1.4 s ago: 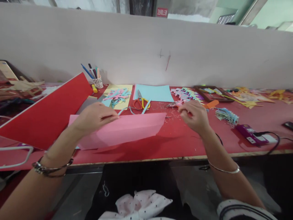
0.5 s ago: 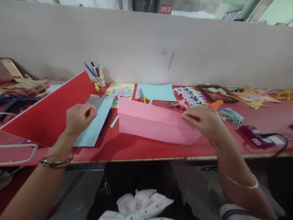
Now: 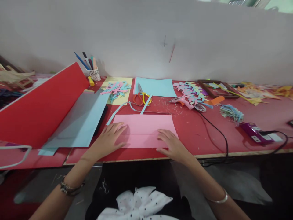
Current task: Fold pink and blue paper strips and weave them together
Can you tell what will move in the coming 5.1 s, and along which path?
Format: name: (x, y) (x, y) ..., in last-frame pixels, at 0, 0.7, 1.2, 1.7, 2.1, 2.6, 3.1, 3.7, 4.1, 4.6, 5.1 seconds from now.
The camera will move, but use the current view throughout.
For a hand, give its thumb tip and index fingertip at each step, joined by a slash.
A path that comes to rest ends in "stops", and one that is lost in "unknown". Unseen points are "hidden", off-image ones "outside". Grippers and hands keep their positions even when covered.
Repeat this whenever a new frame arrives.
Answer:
pink paper sheet: (142, 131) (142, 126) (142, 124) stops
left hand: (126, 141)/(126, 128) (119, 143)/(123, 143) (122, 141)/(124, 144) (123, 136)/(120, 141) (123, 137)/(119, 142) (121, 137)/(117, 140) (118, 137)/(116, 141) (110, 139)/(115, 138) (120, 149)/(125, 142) (134, 159)/(130, 142) (140, 161)/(137, 140)
right hand: (155, 149)/(155, 140) (159, 140)/(154, 141) (150, 139)/(151, 141) (149, 134)/(148, 137) (129, 139)/(132, 139) (129, 138)/(133, 139) (129, 137)/(134, 139) (129, 137)/(133, 138) (128, 137)/(133, 138) (143, 135)/(147, 138) (143, 135)/(146, 137)

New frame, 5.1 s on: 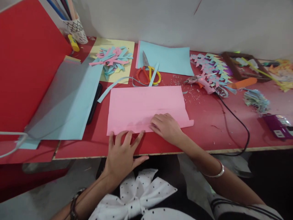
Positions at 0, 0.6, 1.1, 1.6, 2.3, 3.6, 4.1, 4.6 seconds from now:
left hand: (146, 154)/(143, 131) (144, 152)/(142, 130) (143, 151)/(142, 131) (143, 150)/(141, 130) (142, 150)/(140, 130) (151, 114)/(145, 119) (135, 100)/(127, 106) (148, 103)/(135, 107)
right hand: (149, 125)/(152, 126) (164, 125)/(168, 127) (178, 124)/(181, 126) (162, 137)/(158, 128) (175, 135)/(168, 129) (159, 113)/(156, 117) (203, 97)/(195, 106) (173, 104)/(168, 107)

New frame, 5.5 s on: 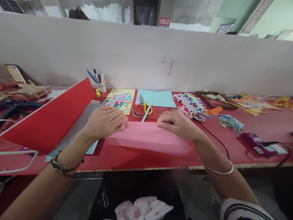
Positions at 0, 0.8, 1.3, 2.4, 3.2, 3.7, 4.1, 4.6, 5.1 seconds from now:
pink paper sheet: (146, 137) (156, 135) (145, 143) (143, 139) (143, 150) (137, 149) (133, 144) (139, 138) (160, 167)
left hand: (122, 116)/(120, 123) (152, 130)/(150, 125) (145, 125)/(137, 133) (135, 120)/(128, 128) (146, 131)/(141, 134) (131, 131)/(124, 137) (132, 130)/(123, 134) (101, 137)/(92, 145) (134, 119)/(134, 105)
right hand: (157, 125)/(161, 130) (175, 132)/(176, 138) (160, 126)/(161, 131) (144, 126)/(150, 134) (153, 131)/(154, 135) (171, 131)/(173, 137) (163, 126)/(160, 127) (171, 123)/(167, 125) (175, 114)/(168, 124)

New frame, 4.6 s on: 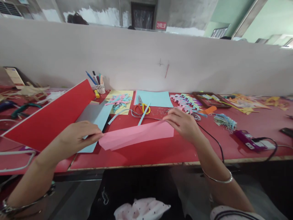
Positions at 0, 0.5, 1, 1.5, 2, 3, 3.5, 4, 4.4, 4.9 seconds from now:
pink paper sheet: (137, 134) (157, 161) (146, 146) (147, 157) stops
left hand: (102, 133)/(93, 141) (133, 117)/(132, 105) (124, 115)/(124, 119) (123, 139)/(124, 128) (125, 146)/(126, 135) (126, 153)/(124, 140) (125, 154)/(120, 140) (126, 154)/(120, 139) (125, 150)/(120, 141) (122, 147)/(121, 139)
right hand: (167, 120)/(164, 123) (170, 112)/(165, 121) (167, 125)/(159, 120) (145, 147)/(142, 136) (148, 146)/(142, 138) (160, 141)/(156, 139) (158, 138)/(159, 137) (124, 138)/(125, 134) (122, 138)/(124, 135) (122, 132)/(126, 135)

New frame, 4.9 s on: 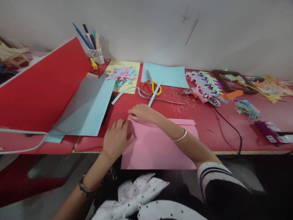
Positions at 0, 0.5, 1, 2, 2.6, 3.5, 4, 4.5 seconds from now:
pink paper sheet: (160, 144) (160, 145) (160, 145) (161, 144) (161, 144) (156, 147) stops
pink paper strip: hidden hidden (153, 120) (157, 121) (157, 119) (148, 118) (146, 116) (152, 116)
left hand: (130, 132)/(128, 122) (132, 128)/(128, 117) (132, 129)/(133, 118) (143, 130)/(140, 120) (146, 130)/(144, 117) (140, 132)/(142, 123) (150, 135)/(147, 121) (148, 134)/(147, 122)
right hand: (130, 116)/(133, 118) (128, 114)/(134, 116) (132, 113)/(138, 113) (140, 112)/(145, 112) (144, 114)/(150, 119) (147, 118)/(154, 123) (147, 117)/(152, 122) (152, 118)/(158, 121)

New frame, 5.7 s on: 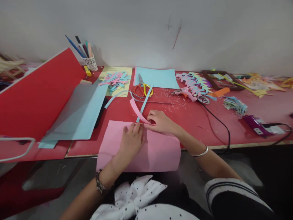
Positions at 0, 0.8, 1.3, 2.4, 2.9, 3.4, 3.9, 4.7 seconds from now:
pink paper sheet: (141, 147) (141, 147) (140, 146) (139, 147) (135, 148) (133, 148) (130, 149) (129, 151)
pink paper strip: (145, 120) (150, 120) (148, 119) (148, 114) (147, 117) (148, 114) (148, 111) (161, 78)
left hand: (142, 135)/(142, 125) (149, 135)/(148, 123) (149, 136)/(149, 123) (148, 136)/(148, 124) (144, 136)/(144, 124) (142, 136)/(142, 124) (139, 137)/(140, 126) (139, 137)/(139, 126)
right hand: (144, 124)/(152, 125) (150, 125)/(155, 125) (149, 120)/(156, 124) (151, 116)/(157, 120) (154, 122)/(160, 123) (157, 121)/(164, 124) (159, 115)/(165, 120) (163, 83)/(162, 87)

